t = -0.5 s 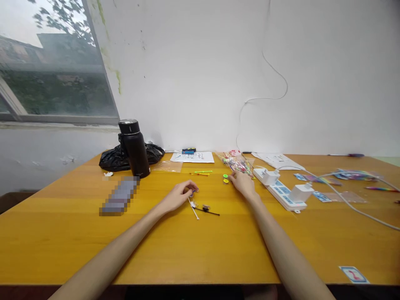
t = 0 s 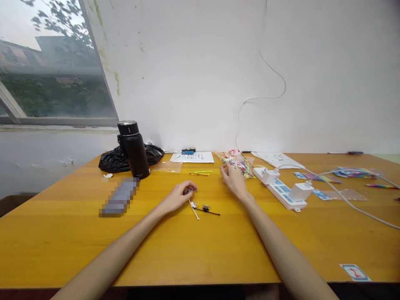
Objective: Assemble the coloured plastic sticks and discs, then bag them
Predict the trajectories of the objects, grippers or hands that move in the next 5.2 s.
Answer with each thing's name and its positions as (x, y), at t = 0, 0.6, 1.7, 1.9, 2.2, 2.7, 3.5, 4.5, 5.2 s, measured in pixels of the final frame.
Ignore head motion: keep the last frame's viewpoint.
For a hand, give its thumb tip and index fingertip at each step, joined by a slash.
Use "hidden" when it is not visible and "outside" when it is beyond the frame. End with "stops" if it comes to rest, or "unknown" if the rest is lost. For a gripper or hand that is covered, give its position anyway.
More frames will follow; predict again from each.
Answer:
blue plastic stick: (190, 193) (185, 183) (194, 183) (194, 179) stops
blue plastic disc: (223, 169) (189, 181) (192, 179) (193, 178) (191, 178) (190, 180) hidden (190, 185) (183, 187)
left hand: (194, 191)/(197, 190) (188, 178)/(189, 178) (195, 183)/(193, 180) (193, 179)/(191, 178) (193, 179)/(195, 179) (192, 179)/(191, 187) (193, 181)/(194, 188) (194, 186)/(196, 188) (190, 180)/(188, 182)
right hand: (222, 168)/(222, 169) (192, 188)/(191, 180) (194, 180)/(192, 179) (195, 180)/(192, 177) (193, 182)/(190, 177) (192, 184)/(190, 178) (194, 181)/(192, 182) (193, 185)/(194, 187) (194, 181)/(192, 179)

